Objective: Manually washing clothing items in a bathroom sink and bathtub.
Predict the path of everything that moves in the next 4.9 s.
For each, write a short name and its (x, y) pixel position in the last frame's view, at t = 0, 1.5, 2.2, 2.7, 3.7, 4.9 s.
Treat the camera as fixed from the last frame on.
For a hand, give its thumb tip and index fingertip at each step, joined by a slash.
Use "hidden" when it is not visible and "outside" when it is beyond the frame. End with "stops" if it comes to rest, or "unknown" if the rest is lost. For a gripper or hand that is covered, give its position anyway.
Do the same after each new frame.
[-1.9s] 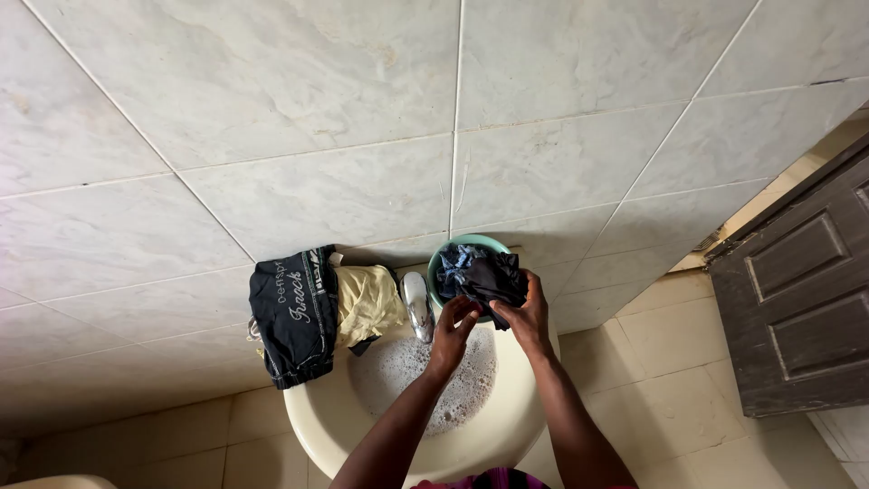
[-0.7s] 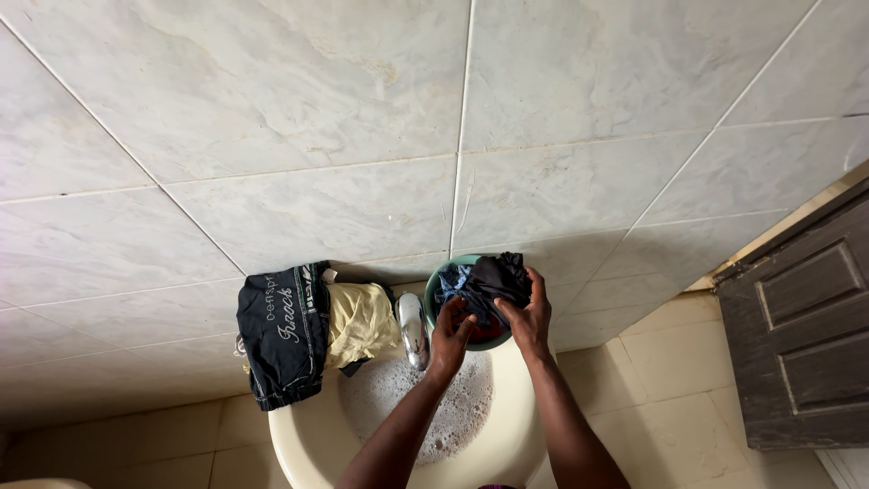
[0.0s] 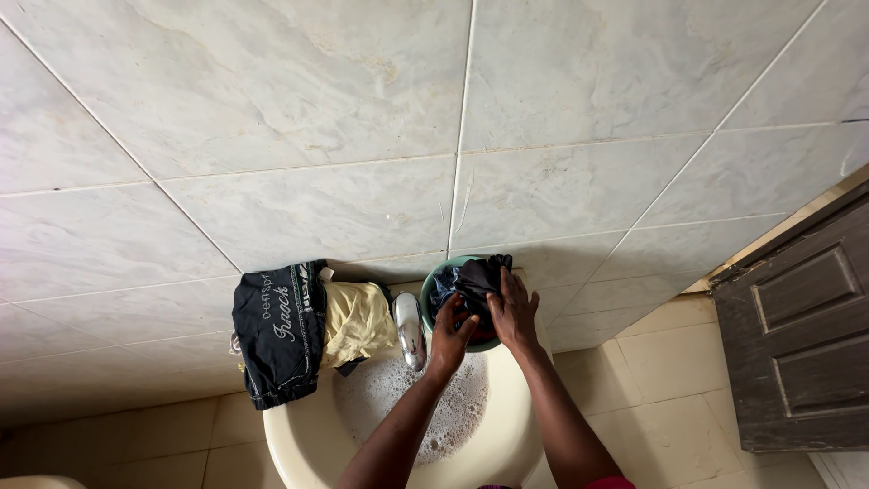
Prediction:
left hand: (476, 318)/(456, 294) (478, 318)/(458, 293) (471, 320)/(459, 302) (471, 335)/(462, 319) (427, 383)/(425, 373) (364, 405)/(357, 394)
right hand: (488, 295)/(504, 269) (491, 304)/(501, 297) (493, 304)/(509, 287) (482, 325)/(499, 303) (433, 390)/(439, 377) (367, 409)/(374, 397)

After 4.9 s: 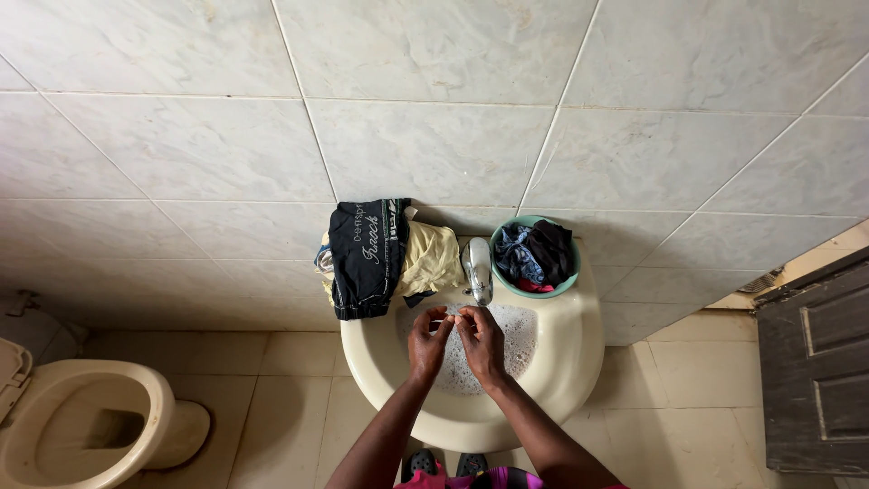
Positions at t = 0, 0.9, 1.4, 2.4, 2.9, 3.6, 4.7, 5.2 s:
left hand: (452, 318)/(444, 310) (432, 315)/(426, 308) (425, 309)/(419, 301) (437, 314)/(434, 308) (442, 317)/(441, 311) (448, 319)/(447, 314) stops
right hand: (457, 318)/(462, 311) (435, 313)/(439, 305) (425, 308)/(430, 298) (437, 312)/(442, 309) (442, 316)/(448, 311) (447, 317)/(452, 314) stops

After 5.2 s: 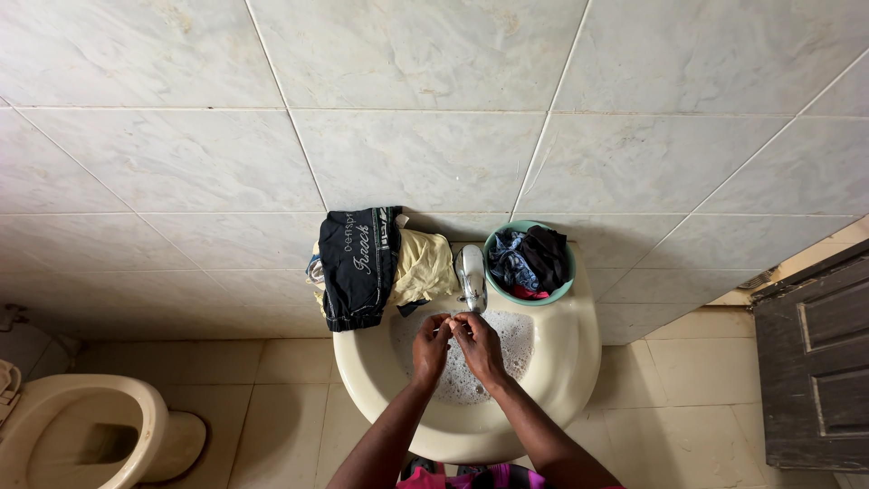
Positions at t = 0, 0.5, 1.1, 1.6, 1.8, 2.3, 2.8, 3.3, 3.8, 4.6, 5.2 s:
left hand: (448, 321)/(449, 318) (448, 312)/(454, 316) (447, 312)/(452, 313) (446, 313)/(452, 314) (446, 313)/(449, 313) (448, 314)/(452, 313) (451, 318)/(457, 319) (467, 318)/(470, 317) (491, 320)/(489, 316) (524, 316)/(514, 306) (531, 295)/(515, 286)
right hand: (452, 323)/(455, 319) (456, 319)/(458, 316) (461, 317)/(462, 316) (460, 318)/(461, 318) (460, 319)/(461, 319) (462, 321)/(462, 320) (464, 325)/(464, 324) (486, 323)/(484, 321) (508, 324)/(507, 323) (540, 313)/(540, 310) (568, 287)/(568, 285)

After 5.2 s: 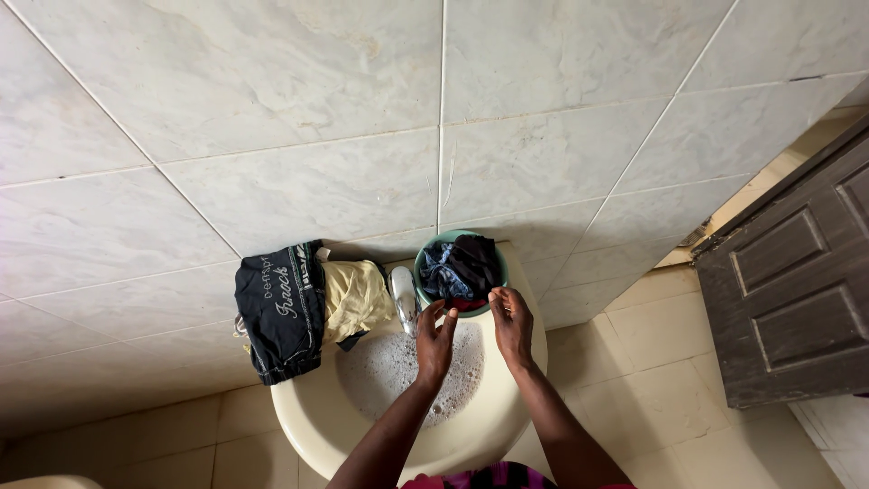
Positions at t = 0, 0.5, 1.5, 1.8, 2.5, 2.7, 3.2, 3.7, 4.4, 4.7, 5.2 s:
green plastic bowl of clothes: (460, 272) (460, 272) (460, 272) (454, 268) (456, 267) (456, 268) (460, 265) (468, 275) (481, 297) (481, 311) (491, 334)
wet black garment: (477, 264) (477, 264) (477, 264) (470, 258) (473, 256) (473, 258) (477, 255) (487, 263) (503, 286) (506, 302) (518, 328)
left hand: (454, 310)/(441, 302) (457, 298)/(443, 289) (460, 282)/(427, 269) (455, 280)/(424, 268) (447, 276)/(416, 266) (445, 271)/(409, 267) (444, 265)/(415, 258) (448, 275)/(420, 266) (454, 296)/(428, 281) (450, 309)/(428, 290) (457, 330)/(439, 306)
right hand: (492, 294)/(494, 291) (496, 277)/(501, 271) (488, 242)/(491, 237) (488, 248)/(483, 233) (488, 253)/(485, 232) (488, 252)/(484, 234) (505, 238)/(492, 228) (517, 249)/(506, 238) (537, 280)/(526, 264) (541, 299)/(531, 282) (555, 332)/(545, 311)

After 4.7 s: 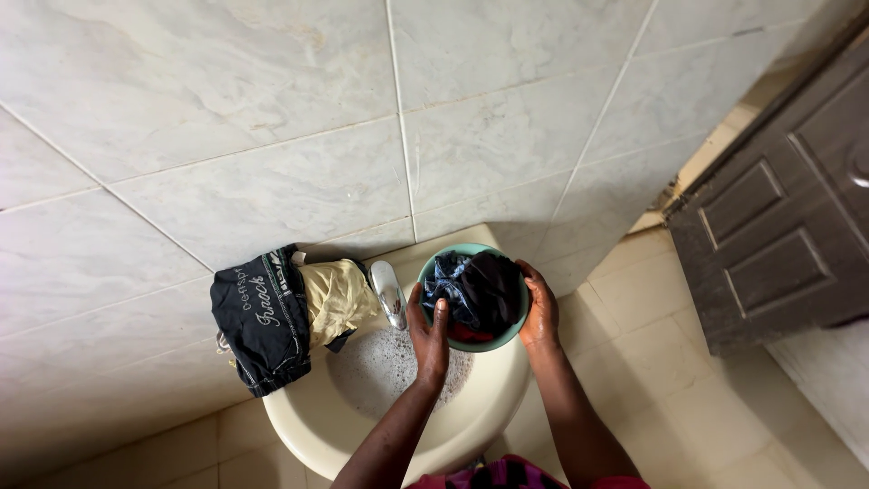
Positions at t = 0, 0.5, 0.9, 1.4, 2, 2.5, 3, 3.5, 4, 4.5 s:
green plastic bowl of clothes: (472, 297) (485, 323) (514, 341) (592, 355) (684, 372) (734, 396) (744, 401) (762, 413) (816, 440) outside
wet black garment: (496, 285) (511, 311) (540, 333) (613, 352) (696, 372) (742, 397) (753, 405) (769, 423) (817, 448) outside
left hand: (442, 301)/(417, 284) (452, 321)/(430, 298) (480, 333)/(462, 307) (557, 337)/(533, 307) (651, 350)/(621, 318) (700, 370)/(668, 333) (708, 367)/(684, 335) (731, 376)/(708, 343) (779, 398)/(754, 364) (867, 443)/(824, 399)
right hand: (530, 278)/(518, 262) (548, 309)/(536, 289) (582, 336)/(572, 313) (662, 362)/(649, 338) (747, 392)/(739, 366) (797, 420)/(787, 393) (808, 437)/(803, 410) (827, 461)/(822, 435) outside outside

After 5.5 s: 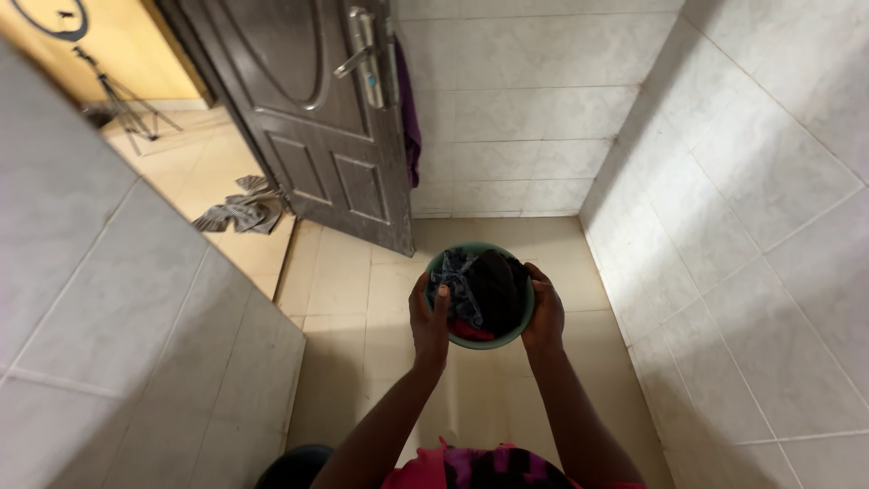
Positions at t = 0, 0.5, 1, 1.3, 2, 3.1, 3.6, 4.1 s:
green plastic bowl of clothes: (478, 296) (496, 276) (546, 276) (572, 267) (620, 259) (730, 261) (759, 261) (796, 302)
wet black garment: (498, 287) (516, 271) (569, 274) (596, 267) (642, 261) (755, 266) (786, 271) (823, 319)
left hand: (443, 288)/(425, 274) (459, 261)/(447, 246) (512, 254)/(501, 240) (538, 246)/(527, 232) (589, 233)/(573, 223) (704, 227)/(686, 217) (745, 218)/(731, 211) (786, 254)/(780, 247)
right hand: (537, 282)/(526, 264) (557, 275)/(551, 256) (612, 285)/(607, 264) (636, 276)/(629, 260) (689, 275)/(680, 256) (809, 291)/(803, 273) (830, 307)/(833, 291) (866, 366)/outside

